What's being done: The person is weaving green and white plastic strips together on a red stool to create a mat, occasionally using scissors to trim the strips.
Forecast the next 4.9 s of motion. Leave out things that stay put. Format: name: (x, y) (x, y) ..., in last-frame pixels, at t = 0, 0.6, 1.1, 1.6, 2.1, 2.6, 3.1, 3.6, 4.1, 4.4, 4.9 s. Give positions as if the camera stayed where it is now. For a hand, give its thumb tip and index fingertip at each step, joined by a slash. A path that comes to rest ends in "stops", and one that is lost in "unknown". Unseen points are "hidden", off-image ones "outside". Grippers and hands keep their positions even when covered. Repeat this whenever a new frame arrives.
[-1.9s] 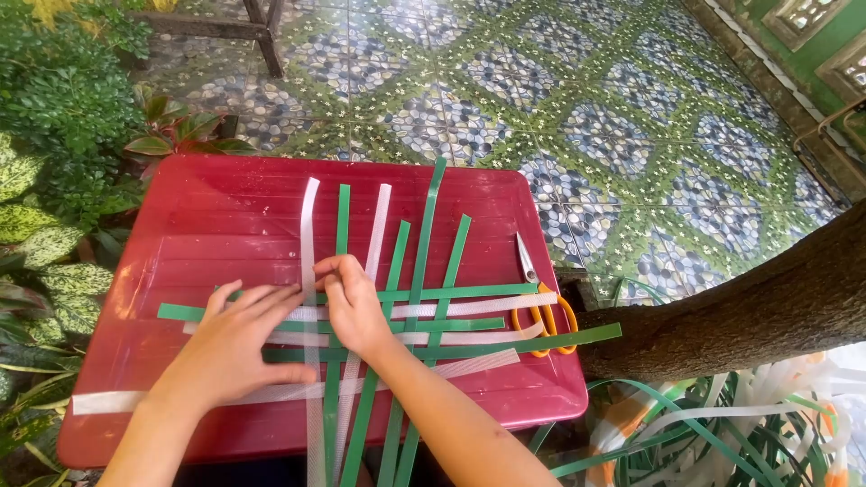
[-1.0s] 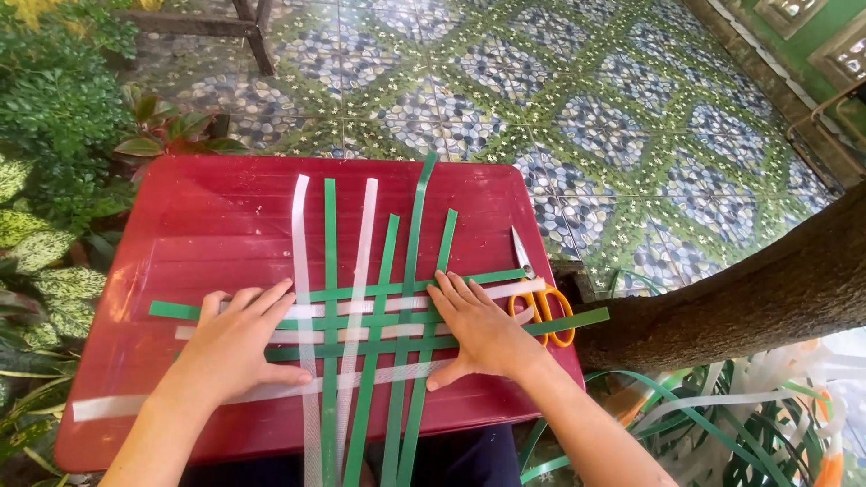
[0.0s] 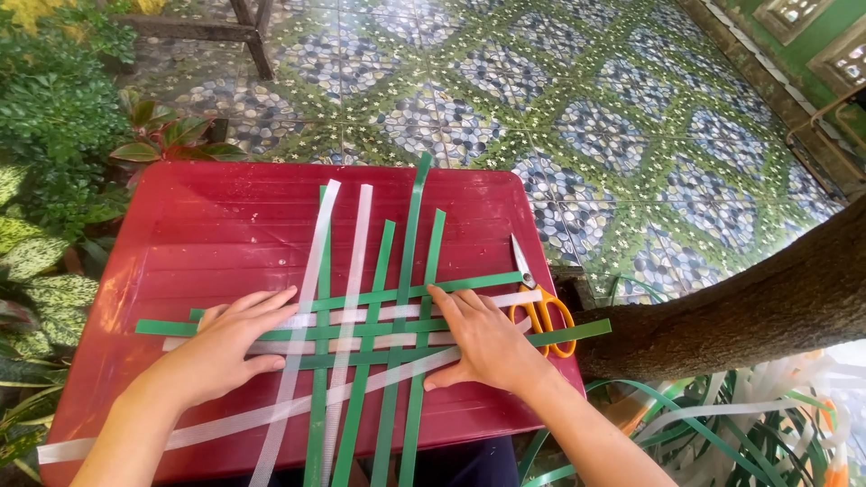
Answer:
left hand: (282, 365)/(304, 304) (298, 359)/(308, 300) (302, 353)/(307, 296) (334, 361)/(331, 295) (348, 356)/(347, 295) (322, 365)/(354, 305) (323, 368)/(350, 308) (329, 375)/(346, 302) (334, 374)/(344, 299) (338, 370)/(344, 306) (343, 371)/(341, 297)
right hand: (424, 389)/(429, 288) (421, 380)/(406, 289) (424, 377)/(402, 287) (392, 359)/(400, 297) (384, 343)/(390, 295) (401, 342)/(388, 301) (362, 372)/(379, 297) (363, 373)/(378, 296) (370, 371)/(366, 295) stops

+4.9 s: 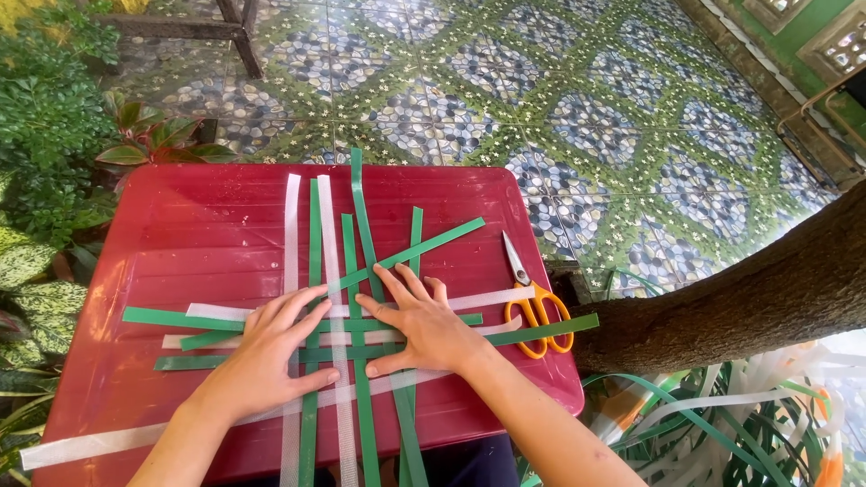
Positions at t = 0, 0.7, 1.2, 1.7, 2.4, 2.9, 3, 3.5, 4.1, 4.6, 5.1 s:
right hand: (366, 373)/(355, 296) (363, 371)/(350, 297) (361, 366)/(361, 279) (397, 371)/(379, 277) (370, 372)/(371, 280) (393, 316)/(410, 261) (397, 321)/(430, 268) (396, 379)/(392, 268) (405, 367)/(395, 276) (397, 364)/(385, 273) (401, 362)/(387, 275)

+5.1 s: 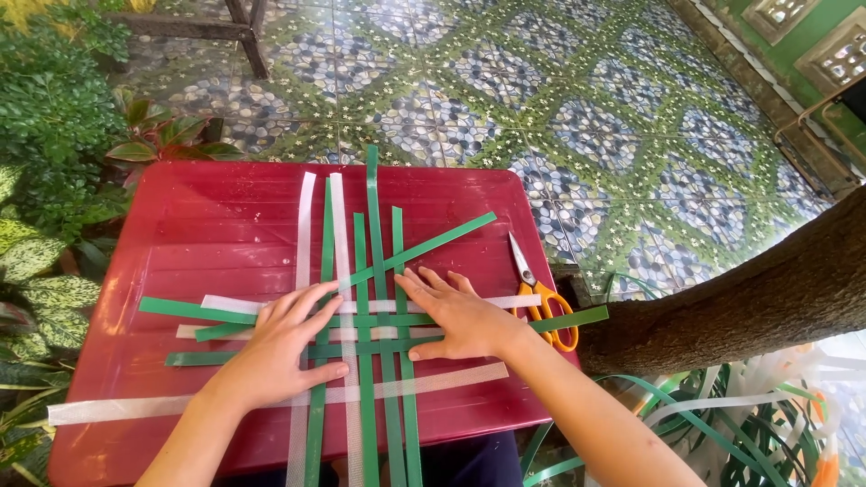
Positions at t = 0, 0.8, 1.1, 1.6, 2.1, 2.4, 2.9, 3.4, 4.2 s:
left hand: (350, 367)/(346, 294) (351, 368)/(350, 294) (349, 376)/(331, 275) (350, 378)/(337, 273) (353, 388)/(346, 272) (354, 385)/(349, 278) (345, 381)/(329, 287) (340, 367)/(328, 297) (350, 378)/(334, 300)
right hand: (409, 359)/(395, 274) (409, 367)/(400, 275) (413, 367)/(397, 275) (393, 365)/(386, 249) (393, 366)/(398, 280) (393, 365)/(394, 288) (397, 351)/(376, 282) (383, 349)/(393, 276) (389, 346)/(403, 333)

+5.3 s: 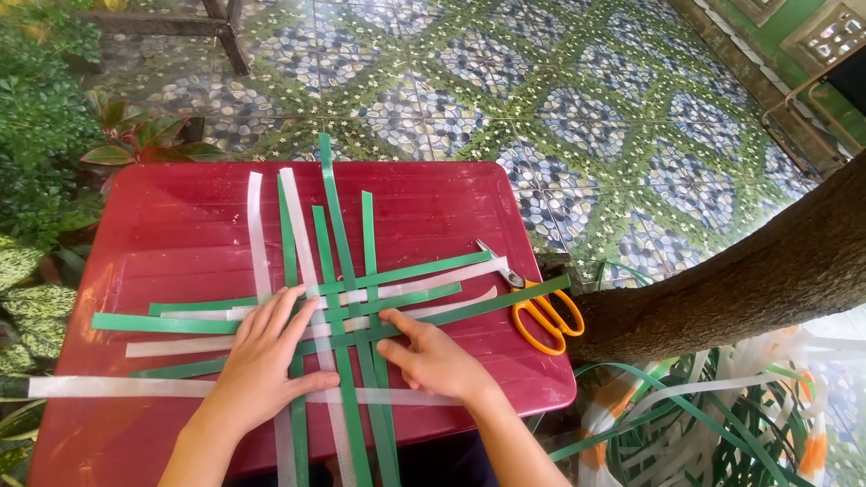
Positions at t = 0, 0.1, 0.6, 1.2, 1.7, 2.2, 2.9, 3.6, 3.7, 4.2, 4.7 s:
woven mat of green and white plastic strips: (330, 322) (331, 322) (331, 320) (332, 320) (332, 322) (333, 321) (332, 322) (325, 292) stops
left hand: (340, 378)/(319, 295) (339, 379)/(320, 296) (341, 378)/(322, 295) (341, 380)/(322, 296) (329, 416)/(322, 299) (341, 382)/(325, 299) (331, 380)/(326, 303) (320, 340)/(316, 282) (319, 340)/(317, 279) (326, 321)/(316, 277) (329, 348)/(300, 266)
right hand: (380, 345)/(380, 311) (372, 343)/(381, 309) (390, 353)/(379, 289) (394, 348)/(375, 289) (406, 383)/(406, 378) (400, 365)/(404, 359) (376, 375)/(374, 282) (369, 331)/(368, 267) (362, 334)/(366, 265) (364, 336)/(368, 268) (367, 329)/(381, 270)

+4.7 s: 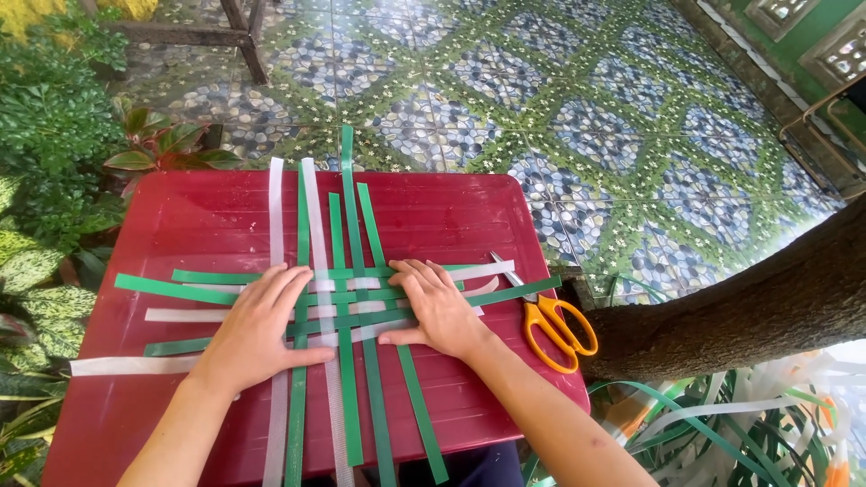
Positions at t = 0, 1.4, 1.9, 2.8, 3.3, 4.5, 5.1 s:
woven mat of green and white plastic strips: (334, 303) (328, 306) (326, 311) (285, 295) (298, 310) (310, 306) (310, 306)
left hand: (338, 361)/(311, 277) (262, 366)/(259, 294) (302, 354)/(298, 289) (321, 380)/(274, 327) (305, 372)/(278, 326) (109, 370)/(145, 393) (97, 403)/(108, 395)
right hand: (376, 342)/(391, 282) (380, 335)/(375, 290) (354, 364)/(351, 311) (358, 387)/(358, 337) (365, 420)/(364, 374) (458, 347)/(457, 376) (763, 387)/(808, 408)

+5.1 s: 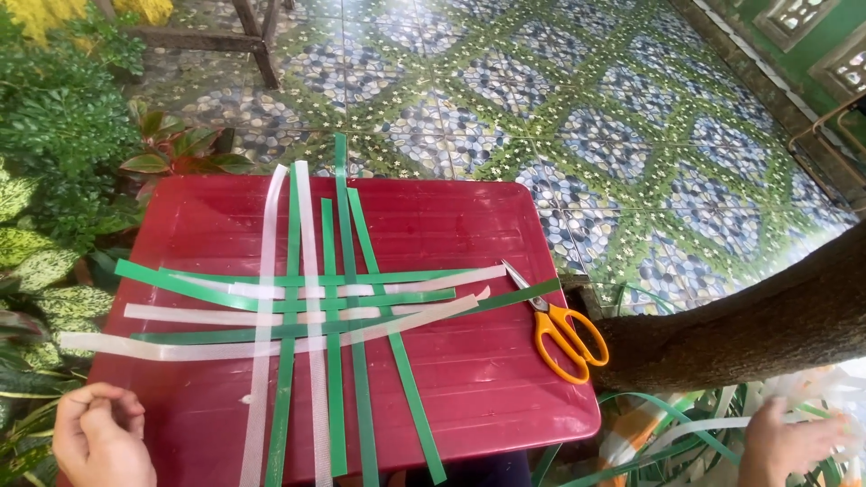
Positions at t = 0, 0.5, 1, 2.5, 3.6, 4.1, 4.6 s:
long green plastic strip: hidden hidden hidden (680, 451) (643, 431) (685, 383) (726, 336)
left hand: (109, 405)/(120, 397) (108, 400)/(112, 390) (116, 395)/(117, 385) (40, 417)/(39, 401) outside/(618, 485) unknown
right hand: (774, 401)/(820, 423) (704, 399)/(729, 420) (646, 428)/(642, 448) (665, 468)/(648, 476) (660, 462)/(630, 428) outside (762, 410)/(692, 370)

